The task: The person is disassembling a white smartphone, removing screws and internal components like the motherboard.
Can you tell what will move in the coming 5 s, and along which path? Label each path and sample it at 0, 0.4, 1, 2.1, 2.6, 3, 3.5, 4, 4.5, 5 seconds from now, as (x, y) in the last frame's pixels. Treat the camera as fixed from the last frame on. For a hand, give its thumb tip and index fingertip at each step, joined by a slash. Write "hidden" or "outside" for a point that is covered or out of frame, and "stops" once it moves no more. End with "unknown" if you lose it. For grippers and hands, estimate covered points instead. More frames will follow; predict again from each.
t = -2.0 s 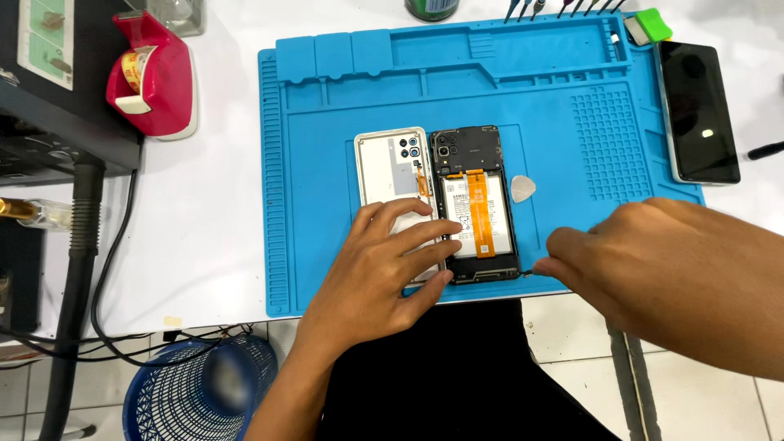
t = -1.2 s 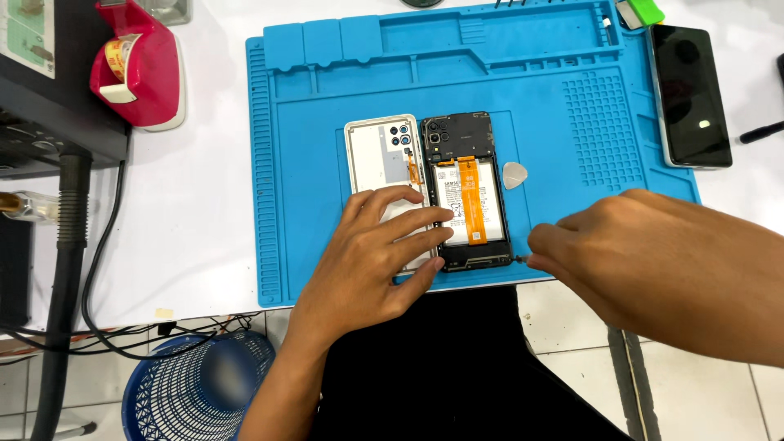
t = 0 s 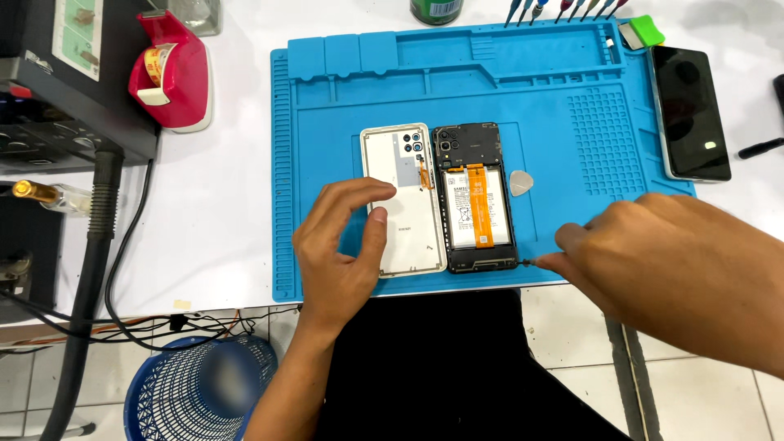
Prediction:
silver precision screwdriver: (530, 262) (528, 263) (526, 263) (551, 263) (539, 264) (553, 262) (552, 259) (579, 254) (585, 239) (586, 236)
left hand: (381, 206)/(392, 195) (375, 205)/(390, 202) (375, 204)/(390, 202) (377, 204)/(391, 202) (381, 206)/(392, 203) (413, 224)/(419, 210) stops
right hand: (551, 273)/(608, 277) (547, 279)/(614, 281) (590, 272)/(555, 274) (560, 288)/(546, 261) (584, 274)/(549, 267) (592, 264)/(564, 261) (584, 261)/(569, 258) (599, 255)/(573, 248) (597, 237)/(576, 241) (598, 229)/(577, 237)

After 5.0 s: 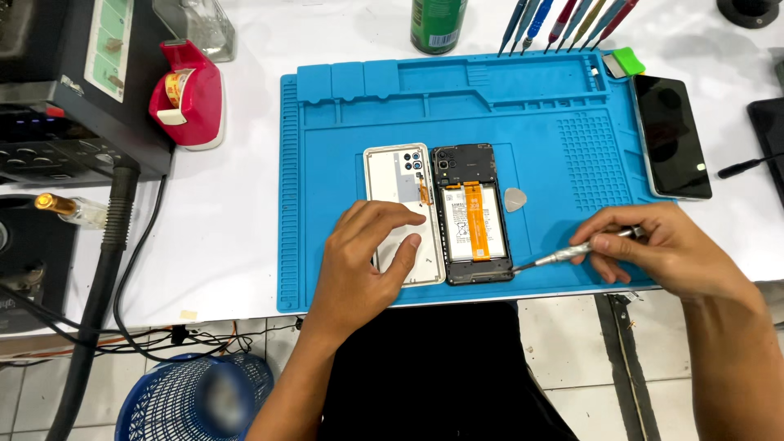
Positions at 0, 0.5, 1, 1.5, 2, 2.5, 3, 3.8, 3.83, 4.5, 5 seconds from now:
silver precision screwdriver: (578, 250) (527, 243) (509, 244) (528, 256) (517, 273) (510, 274) (497, 278) (493, 279) (482, 277) (495, 276) (497, 277)
left hand: (416, 234)/(421, 223) (437, 259)/(434, 237) (431, 253)/(425, 253) (412, 231)/(406, 239) (393, 222)/(405, 237) (398, 225)/(407, 236) stops
right hand: (589, 243)/(570, 250) (547, 227)/(526, 239) (521, 227)/(500, 239) (546, 262)/(532, 254) (554, 279)/(539, 274) (539, 287)/(528, 275) (521, 295)/(519, 287) (534, 298)/(528, 299) (534, 300)/(521, 299) (495, 304)/(526, 289) (505, 303)/(537, 294)

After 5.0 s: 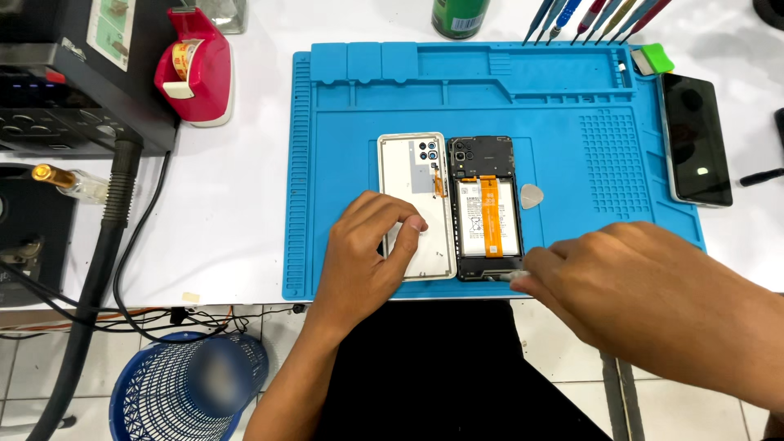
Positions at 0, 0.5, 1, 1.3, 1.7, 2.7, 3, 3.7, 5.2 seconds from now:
silver precision screwdriver: (512, 276) (497, 277) (510, 278) (505, 277) (502, 279) (508, 277) (513, 277) (509, 255) (467, 276)
left hand: (416, 218)/(422, 229) (414, 219)/(420, 230) (416, 219)/(421, 231) (418, 219)/(422, 228) (416, 219)/(421, 229) (417, 219)/(422, 228) (417, 220)/(422, 229) (457, 265)/(447, 260) (404, 221)/(423, 227)
right hand: (519, 304)/(552, 295) (556, 298)/(508, 293) (516, 305)/(525, 293) (536, 300)/(492, 277) (534, 314)/(509, 290) (549, 300)/(522, 282) (529, 309)/(522, 286) (540, 260)/(511, 247) (490, 281)/(506, 276)

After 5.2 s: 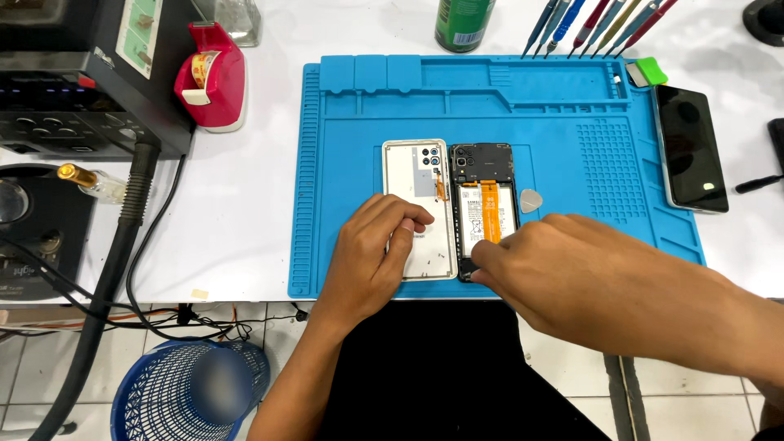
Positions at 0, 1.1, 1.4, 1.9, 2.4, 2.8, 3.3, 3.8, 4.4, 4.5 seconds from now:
silver precision screwdriver: (469, 274) (482, 275) (485, 272) (489, 271) (485, 273) (487, 273) (479, 274) (494, 269) (472, 274) (483, 272)
right hand: (492, 279)/(507, 275) (497, 294)/(513, 279) (498, 292)/(507, 277) (488, 297)/(520, 283) (489, 295)/(524, 283) (492, 293)/(526, 287) (529, 283)/(504, 280) (522, 294)/(491, 270) (532, 295)/(488, 282) (511, 301)/(501, 286)

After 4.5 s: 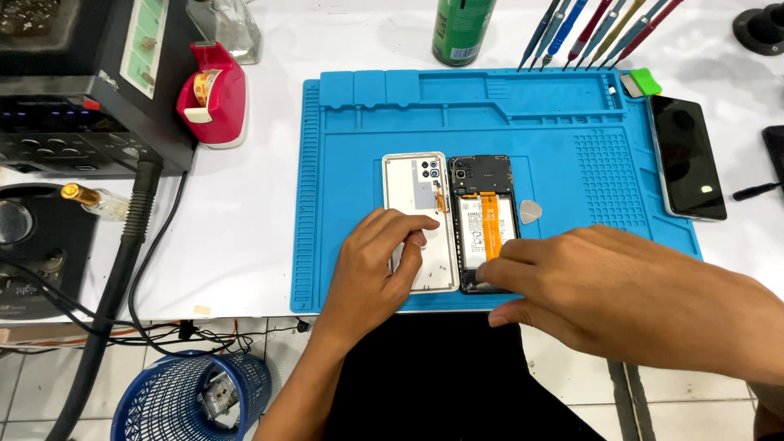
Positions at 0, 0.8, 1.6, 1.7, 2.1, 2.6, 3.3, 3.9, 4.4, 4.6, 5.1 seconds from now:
silver precision screwdriver: (483, 285) (490, 277) (505, 247) (504, 245) (563, 164) (558, 173) (553, 172) (526, 178) (528, 177) (530, 177) (522, 181)
left hand: (418, 235)/(432, 229) (436, 257)/(451, 241) (455, 267)/(447, 259) (450, 260)/(446, 255) (435, 244)/(437, 249) (433, 240)/(432, 244) stops
right hand: (512, 314)/(501, 299) (568, 288)/(490, 280) (532, 253)/(506, 246) (535, 252)/(508, 242) (584, 171)/(570, 160) (580, 174)/(565, 171) (577, 170)/(561, 169) (543, 163)/(544, 180) (551, 160)/(537, 174) (541, 164)/(565, 176) (536, 174)/(561, 183)

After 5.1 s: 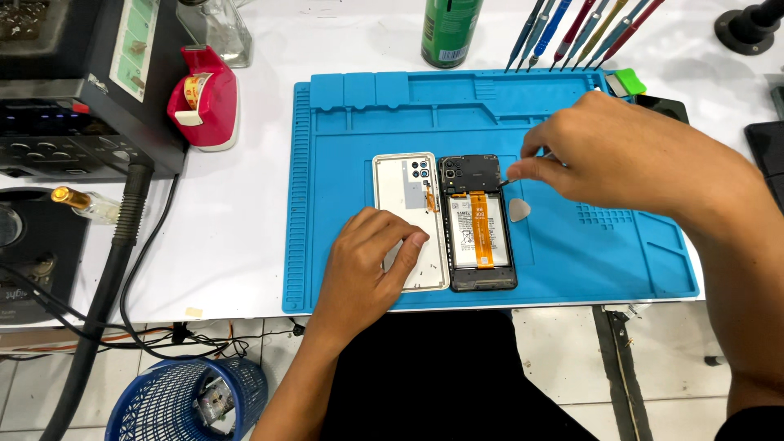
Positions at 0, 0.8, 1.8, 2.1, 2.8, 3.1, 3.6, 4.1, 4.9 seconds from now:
silver precision screwdriver: (508, 180) (506, 182) (533, 163) (537, 163) (534, 174) (489, 202) (532, 160) (525, 163) (513, 161)
left hand: (422, 237)/(420, 242) (422, 237)/(420, 240) (423, 237)/(421, 240) (424, 237)/(422, 239) (424, 237)/(424, 234) (431, 241)/(427, 231) (412, 234)/(428, 226) stops
right hand: (521, 172)/(546, 181) (524, 172)/(522, 170) (537, 171)/(527, 163) (547, 168)/(526, 161) (547, 182)/(522, 175) (504, 200)/(481, 199) (540, 156)/(544, 154) (531, 157)/(533, 158) (509, 144)/(540, 162)

